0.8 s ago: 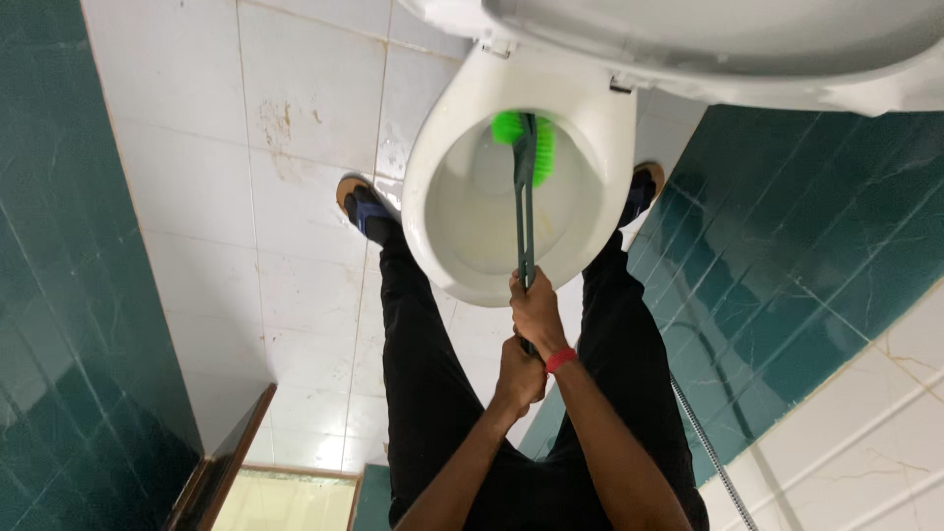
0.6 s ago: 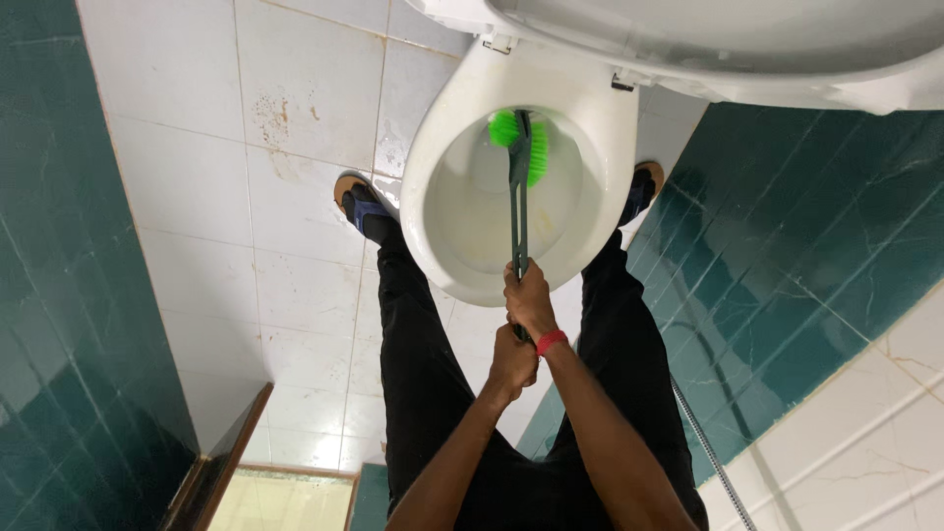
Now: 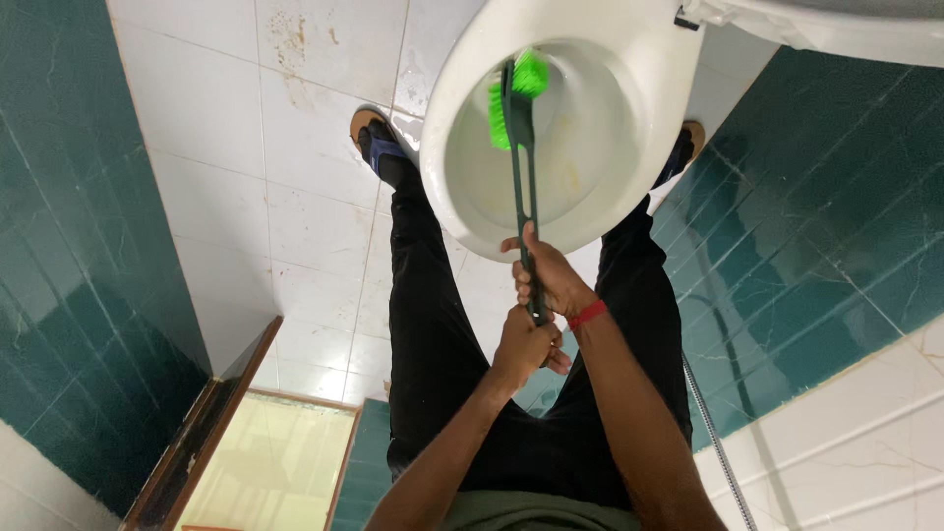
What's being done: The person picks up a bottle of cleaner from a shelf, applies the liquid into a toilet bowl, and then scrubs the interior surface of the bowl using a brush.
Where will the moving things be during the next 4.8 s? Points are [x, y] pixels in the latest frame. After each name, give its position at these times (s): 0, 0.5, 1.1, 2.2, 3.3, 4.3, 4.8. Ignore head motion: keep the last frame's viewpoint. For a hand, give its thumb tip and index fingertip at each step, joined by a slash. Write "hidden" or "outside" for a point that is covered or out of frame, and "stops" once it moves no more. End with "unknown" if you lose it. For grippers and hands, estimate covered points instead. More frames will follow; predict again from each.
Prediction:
toilet brush with green bristles: [522, 145] [476, 226] [501, 169] [464, 208] [446, 215] [568, 238] [551, 214]
left hand: [555, 328]/[553, 323] [544, 363]/[547, 363] [542, 334]/[546, 342] [507, 359]/[513, 365] [438, 331]/[444, 344] [508, 372]/[493, 380] [446, 329]/[443, 305]
right hand: [528, 216]/[506, 247] [496, 306]/[500, 293] [511, 275]/[513, 272] [468, 297]/[468, 291] [421, 293]/[449, 277] [503, 316]/[523, 314] [479, 246]/[475, 257]

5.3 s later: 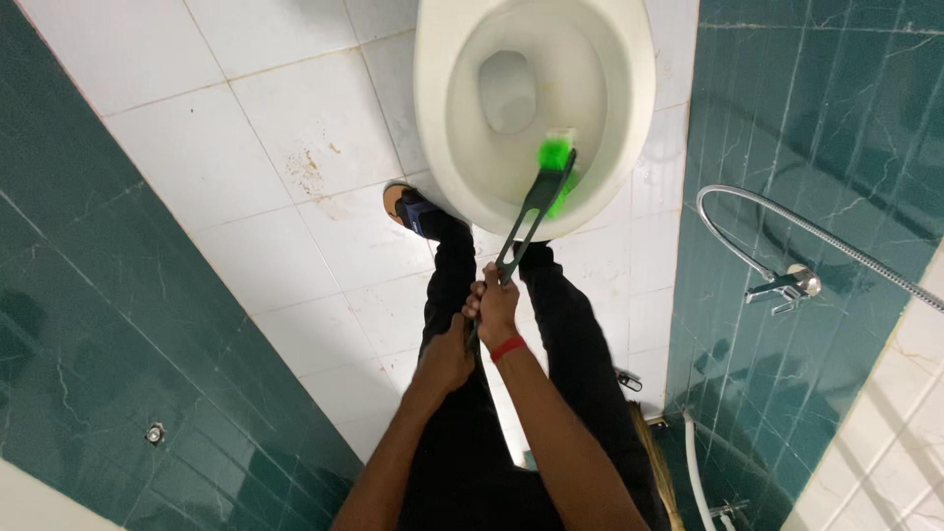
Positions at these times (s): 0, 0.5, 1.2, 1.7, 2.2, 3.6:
toilet brush with green bristles: [538, 205] [537, 189] [505, 93] [500, 83] [491, 80] [480, 87]
left hand: [471, 345]/[464, 314] [466, 333]/[462, 303] [491, 274]/[485, 251] [491, 264]/[484, 231] [485, 272]/[482, 252] [561, 247]/[553, 238]
right hand: [490, 258]/[486, 271] [488, 246]/[486, 257] [478, 181]/[480, 193] [475, 168]/[477, 178] [464, 168]/[469, 180] [499, 176]/[506, 175]

